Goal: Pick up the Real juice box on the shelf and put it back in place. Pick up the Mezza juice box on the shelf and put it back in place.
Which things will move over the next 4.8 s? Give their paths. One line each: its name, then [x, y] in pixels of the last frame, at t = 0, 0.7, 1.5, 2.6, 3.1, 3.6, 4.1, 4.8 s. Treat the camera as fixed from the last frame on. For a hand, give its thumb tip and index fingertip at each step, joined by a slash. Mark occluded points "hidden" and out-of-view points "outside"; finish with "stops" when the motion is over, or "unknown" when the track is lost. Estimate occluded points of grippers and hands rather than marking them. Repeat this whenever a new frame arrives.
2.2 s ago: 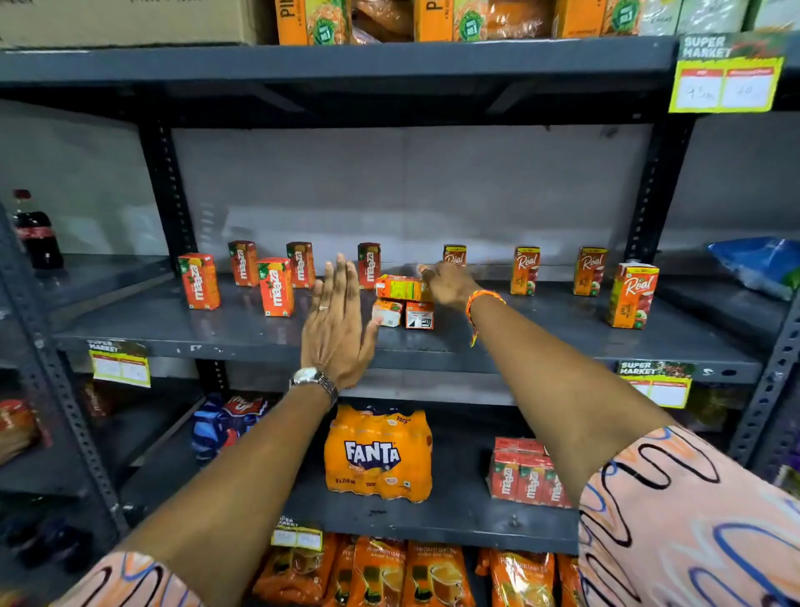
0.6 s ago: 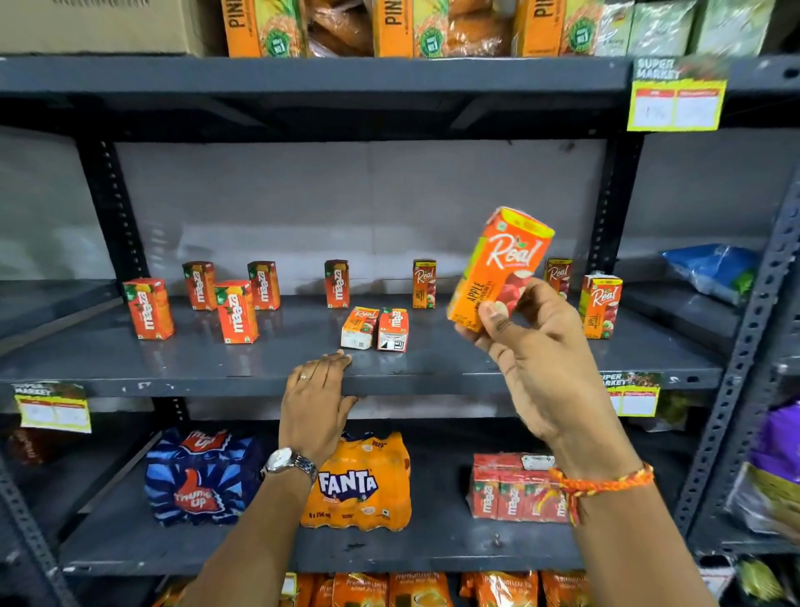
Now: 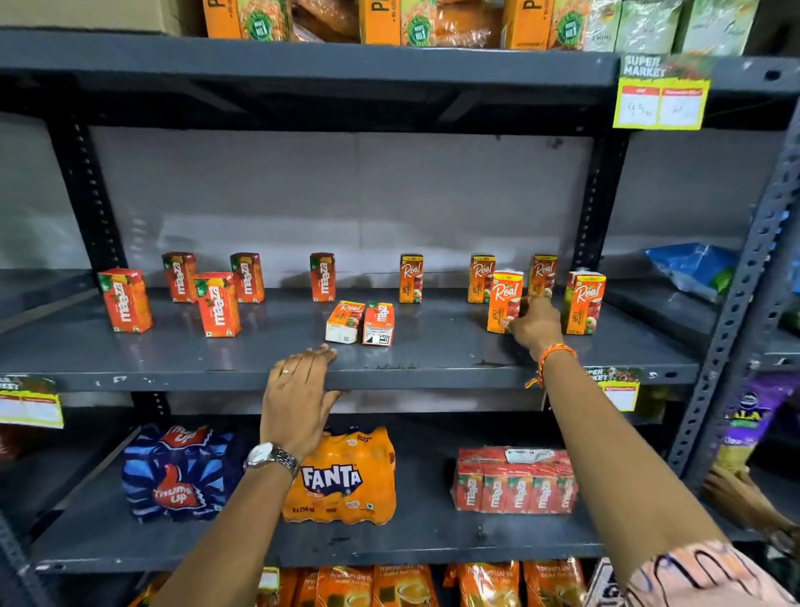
red-orange Maaza juice box: [379, 323] [381, 318] [398, 293] [353, 276] [288, 301] stops
orange Real juice box: [345, 322] [345, 322] [345, 322] [345, 322] [345, 322] [333, 305] [327, 318] [355, 272]
left hand: [337, 395]/[329, 357] [339, 399]/[330, 357] [338, 394]/[329, 355] [264, 384]/[233, 351] [235, 387]/[219, 358] [231, 380]/[216, 355] [232, 385]/[216, 358] [232, 389]/[216, 356]
right hand: [508, 320]/[514, 314] [372, 319]/[396, 335] [410, 310]/[418, 306] [347, 308]/[353, 288] [290, 325]/[300, 311] [318, 295]/[341, 306] [328, 311]/[340, 322] [358, 302]/[369, 282]

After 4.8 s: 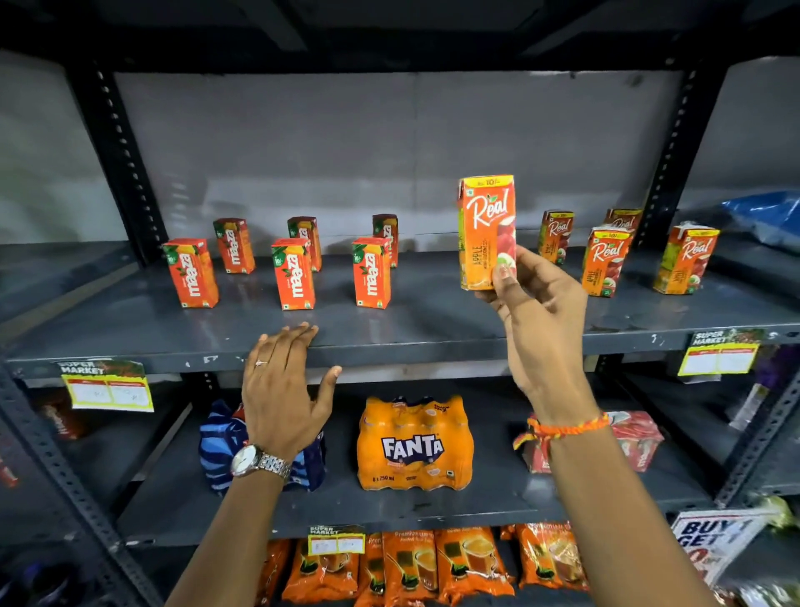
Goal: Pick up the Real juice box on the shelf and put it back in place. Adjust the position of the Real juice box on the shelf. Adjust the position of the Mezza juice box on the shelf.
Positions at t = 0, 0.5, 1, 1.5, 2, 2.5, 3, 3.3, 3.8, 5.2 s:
orange Real juice box: [488, 233] [545, 242] [505, 265] [511, 265] [520, 263] [513, 266] stops
left hand: [332, 364]/[308, 330] [457, 357]/[427, 323] [457, 357]/[427, 326] [501, 298]/[449, 272] [524, 285]/[504, 276] [513, 288]/[499, 277] [520, 311]/[476, 300] [523, 353]/[470, 325] [521, 353]/[473, 321] [294, 302]/[287, 294]
right hand: [499, 266]/[502, 244] [520, 275]/[528, 256] [503, 290]/[505, 272] [592, 275]/[656, 244] [590, 284]/[593, 264] [600, 288]/[603, 268] [679, 271]/[708, 249] [664, 285]/[714, 262] [663, 289]/[728, 263] [387, 301]/[396, 274]

